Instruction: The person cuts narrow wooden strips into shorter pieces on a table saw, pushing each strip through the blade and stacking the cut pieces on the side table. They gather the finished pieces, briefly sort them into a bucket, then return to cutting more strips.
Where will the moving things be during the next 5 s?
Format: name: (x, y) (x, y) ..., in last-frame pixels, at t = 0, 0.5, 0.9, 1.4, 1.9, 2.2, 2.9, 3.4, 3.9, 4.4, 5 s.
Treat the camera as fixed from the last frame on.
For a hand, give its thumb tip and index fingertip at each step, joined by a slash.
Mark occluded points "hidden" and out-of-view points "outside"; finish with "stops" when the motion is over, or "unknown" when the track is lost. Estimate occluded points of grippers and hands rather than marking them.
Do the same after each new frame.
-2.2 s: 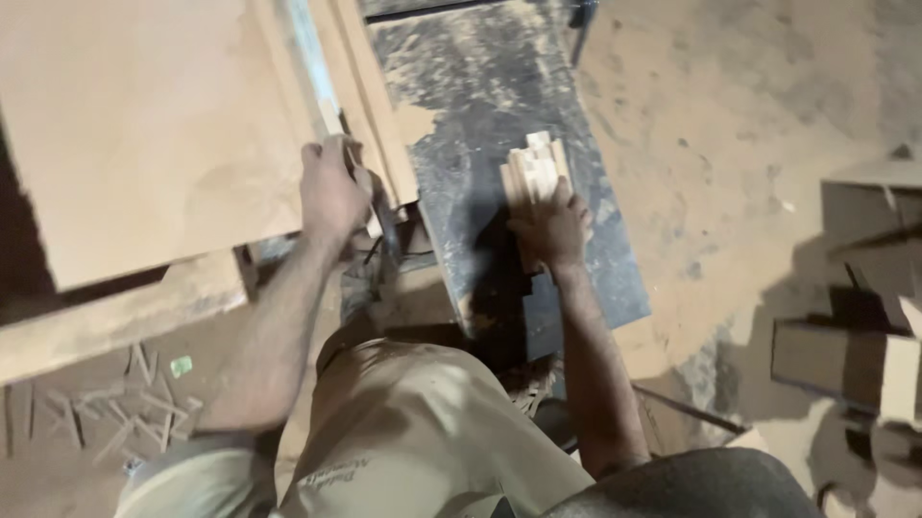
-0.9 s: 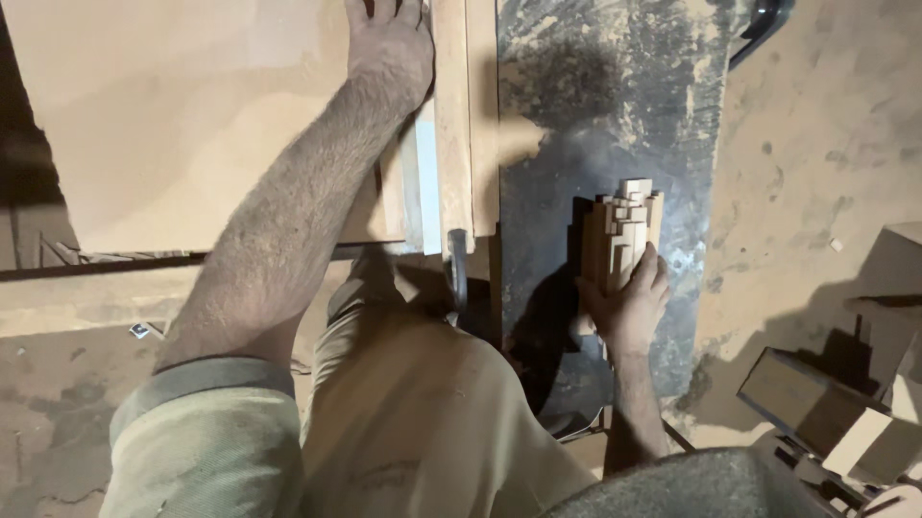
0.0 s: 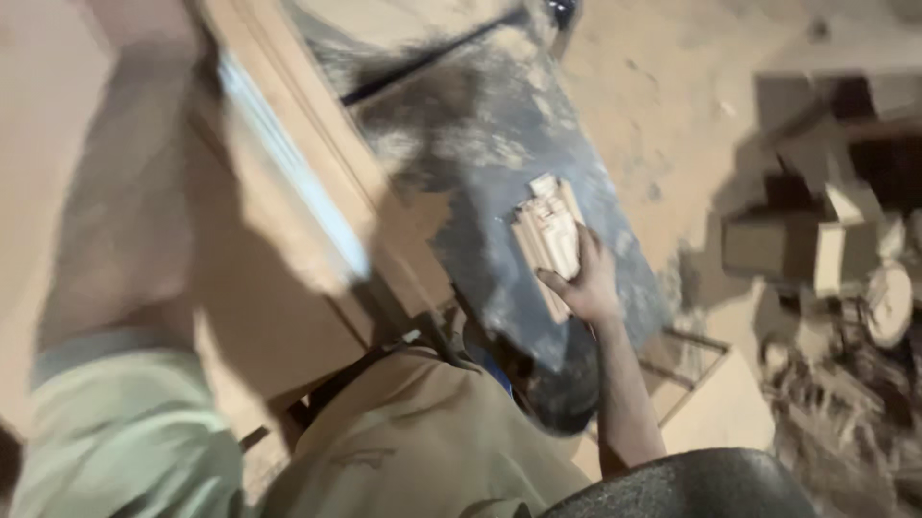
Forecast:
bundle of wooden strips: (553, 242) (564, 200) (561, 204) (546, 202) (546, 218) (551, 225) (555, 241) (554, 244) (567, 226) (553, 208) (550, 206)
narrow wooden strip: hidden (537, 240) (507, 220) (333, 232) (333, 225) (312, 190) hidden hidden hidden hidden hidden
narrow wooden strip: hidden hidden hidden hidden hidden hidden hidden hidden (525, 251) (498, 234) (332, 216)
right hand: (540, 276)/(577, 223) (545, 239)/(591, 183) (542, 238)/(586, 187) (529, 247)/(567, 194) (534, 258)/(570, 204) (538, 269)/(574, 217) (544, 285)/(581, 232) (538, 278)/(578, 233) (546, 261)/(595, 214) (532, 243)/(564, 202) (532, 242)/(572, 193)

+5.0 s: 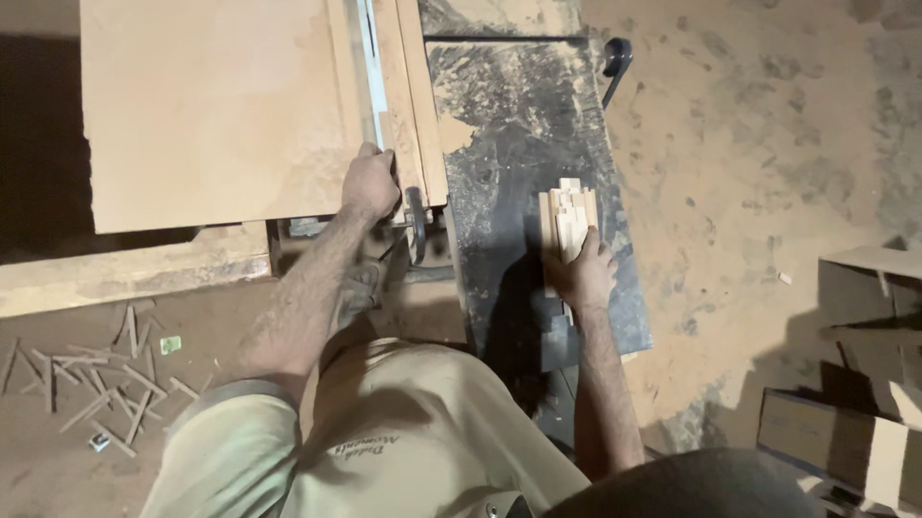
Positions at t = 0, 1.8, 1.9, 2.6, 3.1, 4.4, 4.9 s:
bundle of wooden strips: (569, 230) (569, 262) (575, 259) (573, 248) (564, 237) (573, 260) (562, 260)
narrow wooden strip: hidden (543, 265) (543, 265) (533, 230) (389, 160) (377, 73) hidden
left hand: (392, 173)/(391, 161) outside outside (542, 236)/(545, 228) (390, 161)/(388, 153) (369, 66)/(371, 40) outside
right hand: (544, 257)/(593, 226) (552, 281)/(600, 261) (553, 282)/(604, 266) (549, 280)/(600, 252) (540, 271)/(584, 235) (547, 288)/(594, 254) (544, 276)/(595, 256)

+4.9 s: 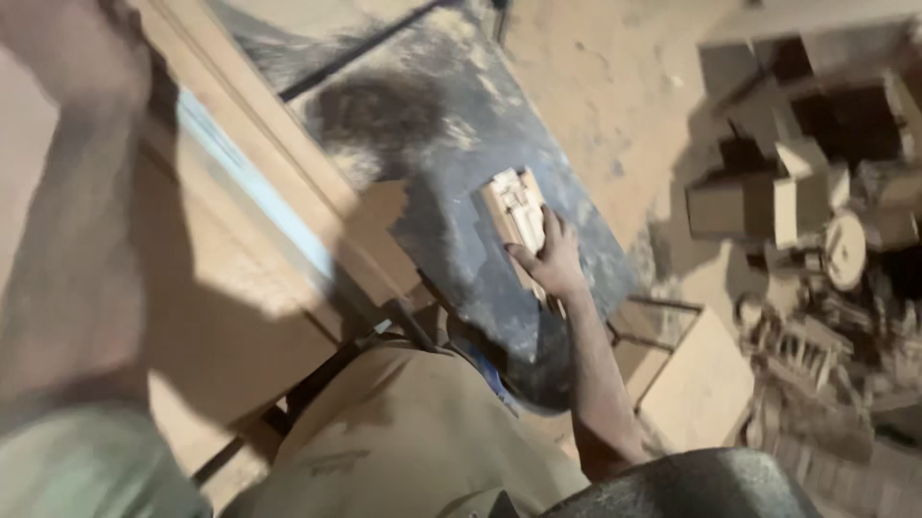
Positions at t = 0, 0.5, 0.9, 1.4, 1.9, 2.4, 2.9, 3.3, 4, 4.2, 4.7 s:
bundle of wooden strips: (520, 223) (526, 213) (519, 200) (491, 188) (486, 186) (494, 198) (500, 211) (490, 211) (523, 193) (513, 195) (495, 190)
narrow wooden strip: hidden (506, 221) (485, 202) (375, 232) (308, 228) (267, 183) (214, 130) (124, 30) hidden hidden hidden
narrow wooden strip: hidden hidden hidden hidden hidden hidden hidden hidden (462, 200) (453, 197) (297, 220)
left hand: (132, 20)/(119, 5) (494, 219)/(485, 195) (497, 219)/(499, 201) (395, 254)/(377, 227) (325, 247)/(302, 222) (299, 211)/(252, 166) (218, 141)/(181, 90) outside (482, 206)/(461, 180) (468, 206)/(455, 178) (303, 228)/(289, 213)
right hand: (512, 248)/(548, 203) (517, 236)/(553, 187) (506, 222)/(543, 184) (486, 220)/(506, 161) (481, 218)/(499, 159) (492, 238)/(509, 179) (497, 254)/(519, 195) (488, 250)/(517, 191) (518, 233)/(551, 180) (515, 238)/(538, 185) (497, 231)/(516, 172)

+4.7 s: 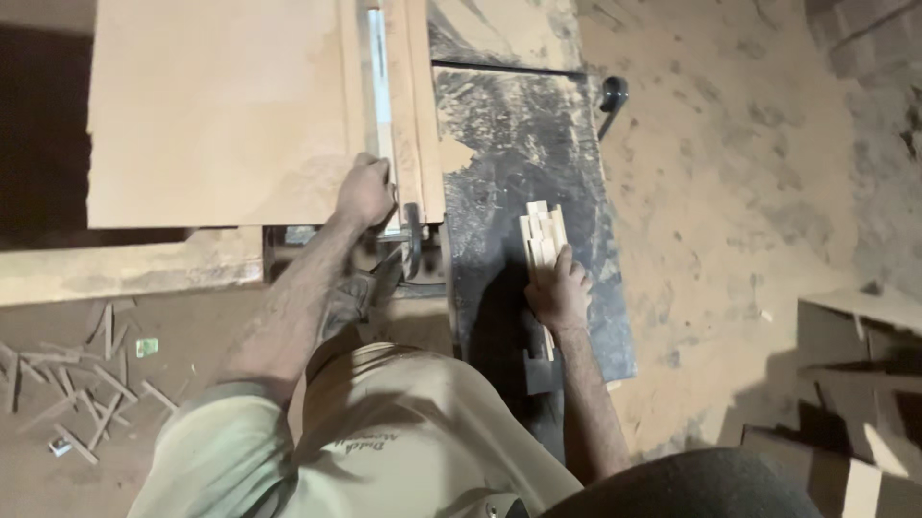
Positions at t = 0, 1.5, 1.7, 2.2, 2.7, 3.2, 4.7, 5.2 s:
bundle of wooden strips: (546, 253) (548, 274) (552, 278) (555, 277) (577, 274) (561, 272) (548, 269) (544, 262)
narrow wooden strip: (388, 176) (364, 3) hidden hidden hidden hidden hidden hidden
narrow wooden strip: hidden hidden hidden hidden (531, 280) (511, 256) (376, 120) (372, 54)
left hand: (388, 182)/(385, 169) (373, 30)/outside outside unknown
right hand: (530, 289)/(570, 248) (528, 310)/(574, 276) (533, 311)/(580, 278) (531, 309)/(581, 284) (555, 304)/(612, 285) (543, 316)/(588, 282) (530, 306)/(572, 269) (522, 293)/(569, 261)

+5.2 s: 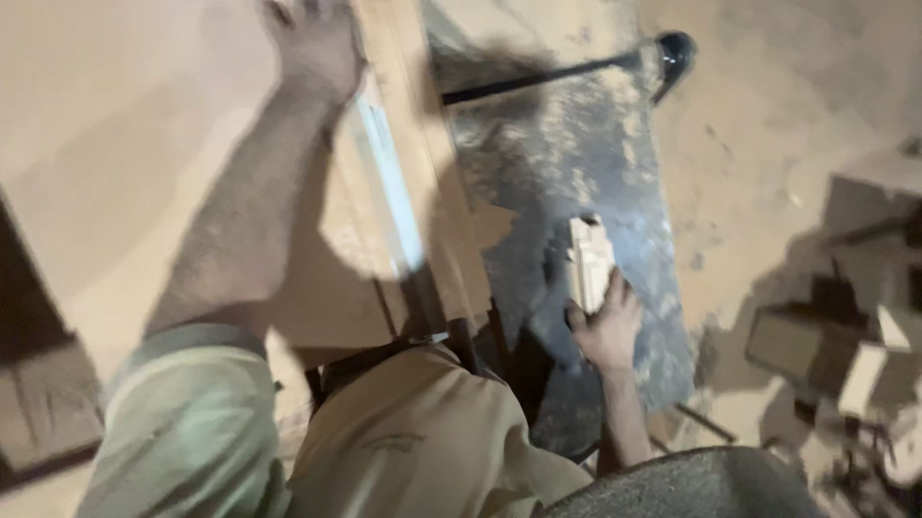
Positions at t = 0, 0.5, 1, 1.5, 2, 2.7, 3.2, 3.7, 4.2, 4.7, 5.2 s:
bundle of wooden strips: (591, 270) (595, 268) (610, 276) (594, 259) (599, 263) (603, 284) (597, 283) (583, 286) (585, 295) (571, 317) (513, 293)
narrow wooden strip: (357, 50) (340, 3) hidden hidden hidden hidden hidden hidden hidden hidden hidden
narrow wooden strip: hidden hidden (564, 271) (426, 248) (419, 234) (388, 143) (348, 11) (344, 3) (344, 3) hidden hidden
left hand: (342, 54)/(334, 7) (517, 175)/(517, 167) (570, 296)/(568, 274) (431, 254)/(418, 226) (419, 243)/(412, 217) (383, 148)/(375, 107) (341, 10)/outside (524, 231)/(521, 225) (585, 285)/(562, 274) (558, 297)/(557, 287) unknown
right hand: (569, 305)/(618, 268) (571, 292)/(629, 269) (591, 308)/(640, 279) (579, 290)/(616, 258) (584, 299)/(626, 260) (588, 320)/(628, 286) (580, 318)/(625, 288) (563, 316)/(609, 299) (574, 303)/(607, 285) (549, 324)/(592, 281) (479, 358)/(505, 309)

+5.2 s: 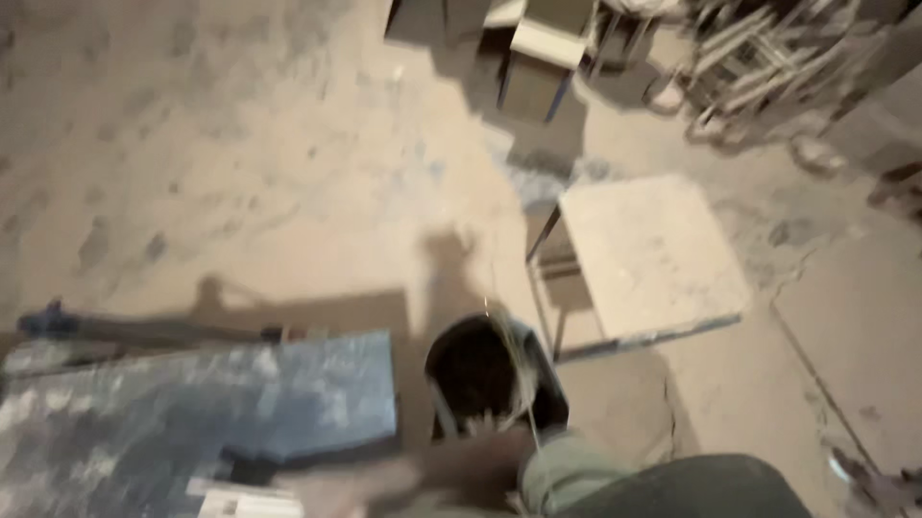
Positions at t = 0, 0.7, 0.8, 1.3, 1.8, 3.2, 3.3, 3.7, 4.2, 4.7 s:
bundle of wooden strips: (252, 502) (277, 456) (268, 446) (250, 440) (253, 450) (311, 418) (314, 416) (302, 426) (273, 393) (253, 394)
narrow wooden strip: hidden hidden (273, 469) outside outside outside outside outside hidden hidden
narrow wooden strip: hidden hidden hidden hidden hidden hidden hidden hidden (308, 443) (258, 481)
right hand: outside/(285, 500) (298, 498)/(261, 463) (295, 492)/(263, 455) (292, 446)/(263, 412) (322, 457)/(264, 435) (352, 432)/(315, 404) (355, 430)/(318, 401) (342, 445)/(309, 406) (306, 420)/(291, 372) (302, 420)/(276, 379)

